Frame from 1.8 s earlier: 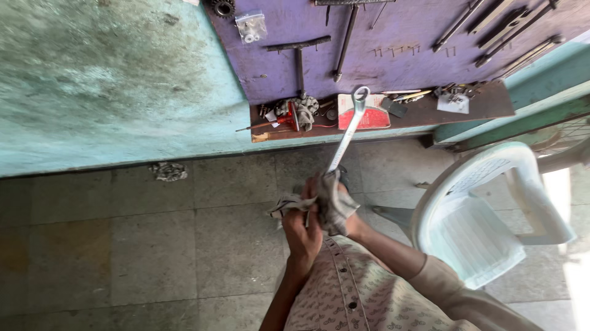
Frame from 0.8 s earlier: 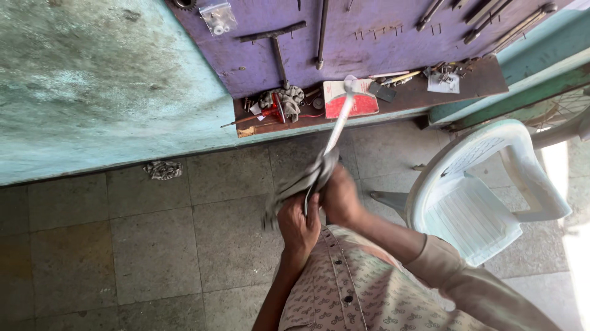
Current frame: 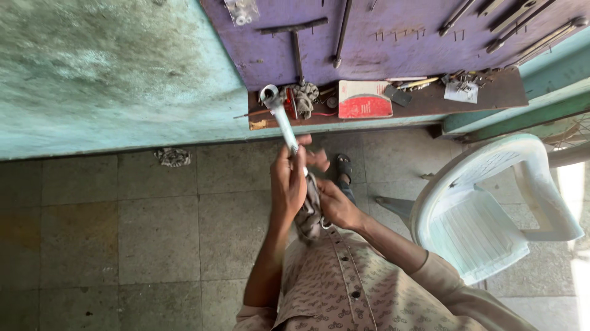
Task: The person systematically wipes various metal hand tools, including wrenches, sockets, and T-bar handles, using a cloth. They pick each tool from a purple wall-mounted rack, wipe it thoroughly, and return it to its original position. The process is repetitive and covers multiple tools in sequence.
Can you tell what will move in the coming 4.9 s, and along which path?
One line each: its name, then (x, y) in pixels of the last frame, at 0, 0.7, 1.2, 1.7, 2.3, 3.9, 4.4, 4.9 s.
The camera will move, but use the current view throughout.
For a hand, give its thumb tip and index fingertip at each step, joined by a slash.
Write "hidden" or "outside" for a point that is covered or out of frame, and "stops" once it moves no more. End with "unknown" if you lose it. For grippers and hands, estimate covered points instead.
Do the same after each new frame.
striped grey cloth: (310, 213) (348, 179) (339, 185) (347, 192) (368, 193) (335, 192) (348, 177) (340, 199)
silver ring wrench: (296, 156) (263, 152) (255, 160) (284, 176) (288, 177) (331, 141) (332, 142) (304, 137)
left hand: (295, 150)/(300, 143) (265, 148)/(284, 151) (259, 162)/(278, 164) (289, 170)/(299, 176) (288, 186)/(301, 181) (308, 196)/(283, 169) (301, 199)/(275, 174) (299, 135)/(315, 143)
right hand: (312, 190)/(305, 198) (344, 170)/(337, 161) (333, 176)/(311, 166) (326, 182)/(318, 155) (334, 175)/(345, 150) (359, 157)/(345, 146) (319, 170)/(320, 151) (313, 191)/(308, 169)

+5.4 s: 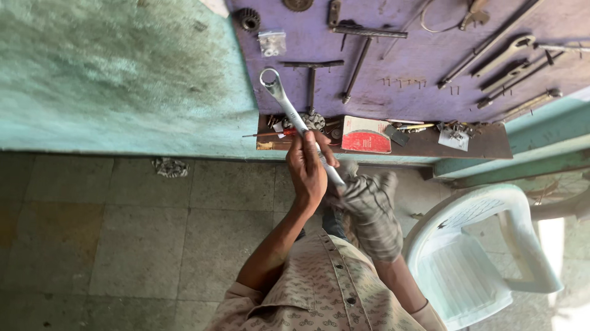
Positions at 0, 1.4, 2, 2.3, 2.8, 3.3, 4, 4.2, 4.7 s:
striped grey cloth: (371, 210) (402, 169) (457, 145) (463, 143) (469, 139) (477, 141) (479, 137) (472, 119) (461, 120)
silver ring wrench: (308, 138) (430, 55) outside outside outside stops
silver ring wrench: hidden outside outside outside outside outside (492, 52) (440, 137) (395, 145)
left hand: (306, 134)/(322, 141) (427, 60)/(434, 79) outside outside outside outside (479, 73)/(459, 84) (436, 156)/(420, 162) (382, 166)/(380, 170)
right hand: (343, 194)/(342, 177) (390, 141)/(387, 125) (458, 112)/(443, 106) (464, 108)/(446, 105) (468, 107)/(449, 107) (490, 111)/(454, 101) (501, 108)/(472, 98) (499, 101)/(468, 95) (455, 109)/(437, 105)

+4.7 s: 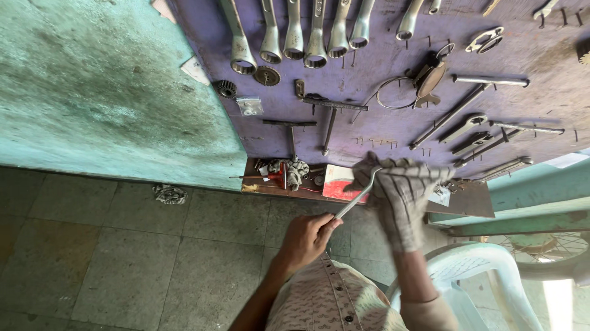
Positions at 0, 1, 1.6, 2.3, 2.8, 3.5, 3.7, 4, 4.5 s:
striped grey cloth: (402, 191) (330, 232) (342, 231) (336, 229) (352, 235) (349, 225) (341, 241) (354, 241) (387, 235)
silver ring wrench: (350, 204) (346, 185) (342, 182) (327, 180) (291, 177) (320, 183) (305, 180) (294, 194) (318, 202)
left hand: (336, 223)/(337, 226) (312, 219)/(306, 234) (314, 220)/(309, 237) (298, 201)/(297, 197) (292, 167)/(307, 168) (322, 178)/(336, 180) (304, 171)/(318, 170) (281, 178)/(297, 175) (322, 211)/(331, 218)
right hand: (394, 182)/(384, 174) (306, 218)/(308, 205) (319, 211)/(323, 197) (322, 213)/(324, 199) (326, 216)/(330, 210) (347, 190)/(341, 185) (313, 233)/(315, 220) (322, 230)/(325, 215) (359, 222)/(361, 207)

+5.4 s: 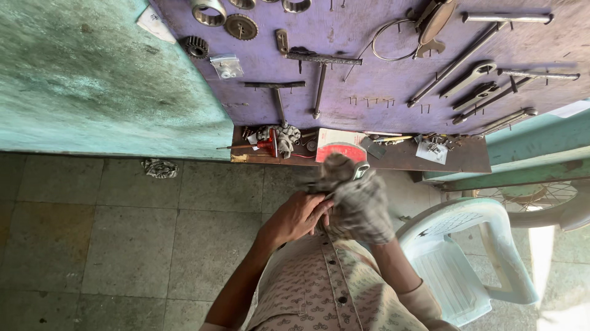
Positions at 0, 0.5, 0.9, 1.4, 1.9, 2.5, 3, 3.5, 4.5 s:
striped grey cloth: (360, 200) (355, 199) (358, 202) (389, 204) (393, 197) (399, 205) (405, 207) (407, 209) (420, 180)
silver ring wrench: (336, 191) (350, 171) (338, 134) outside outside outside stops
silver ring wrench: outside outside outside outside outside outside hidden hidden (361, 193)
left hand: (329, 204)/(330, 210) (328, 194)/(320, 198) (352, 118)/(365, 126) outside outside outside outside unknown
right hand: (323, 190)/(324, 171) (337, 183)/(341, 170) (345, 188)/(349, 176) (368, 181)/(372, 181) (385, 167)/(373, 175) (391, 166)/(376, 184) (405, 168)/(381, 183) (417, 170)/(388, 186) (392, 178)/(392, 163)

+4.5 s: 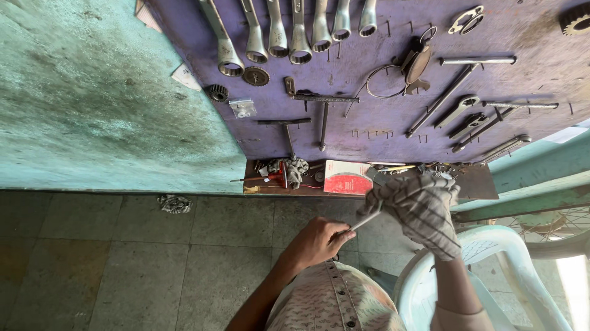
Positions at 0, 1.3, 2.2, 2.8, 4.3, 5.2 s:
striped grey cloth: (417, 208) (357, 248) (333, 243) (369, 251) (415, 223) (412, 225)
silver ring wrench: (363, 222) (370, 197) (348, 188) (322, 188) (392, 59) (402, 6)
left hand: (352, 234)/(350, 236) (313, 234)/(313, 241) (307, 206)/(309, 197) (320, 190)/(330, 189) (382, 79)/(393, 62) outside
right hand: (391, 207)/(389, 192) (340, 221)/(350, 201) (322, 228)/(324, 215) (343, 227)/(351, 216) (403, 193)/(400, 189) (421, 191)/(404, 193)

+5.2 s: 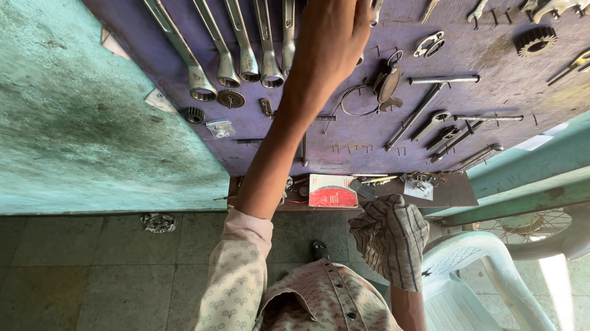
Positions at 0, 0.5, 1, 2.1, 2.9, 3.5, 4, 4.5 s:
striped grey cloth: (392, 237) (393, 239) (395, 237) (417, 222) (360, 238) (350, 259) (364, 260) (353, 259)
small slim silver wrench: (377, 11) hidden hidden (366, 219) (351, 203) (334, 172) (355, 205) (328, 185)
left hand: outside/(356, 7) outside unknown
right hand: (398, 204)/(383, 206) (400, 203)/(382, 204) (400, 204)/(385, 206) (401, 197)/(396, 189) (339, 222)/(345, 207) (341, 250)/(342, 226) (343, 233)/(347, 210) (347, 238)/(342, 220)

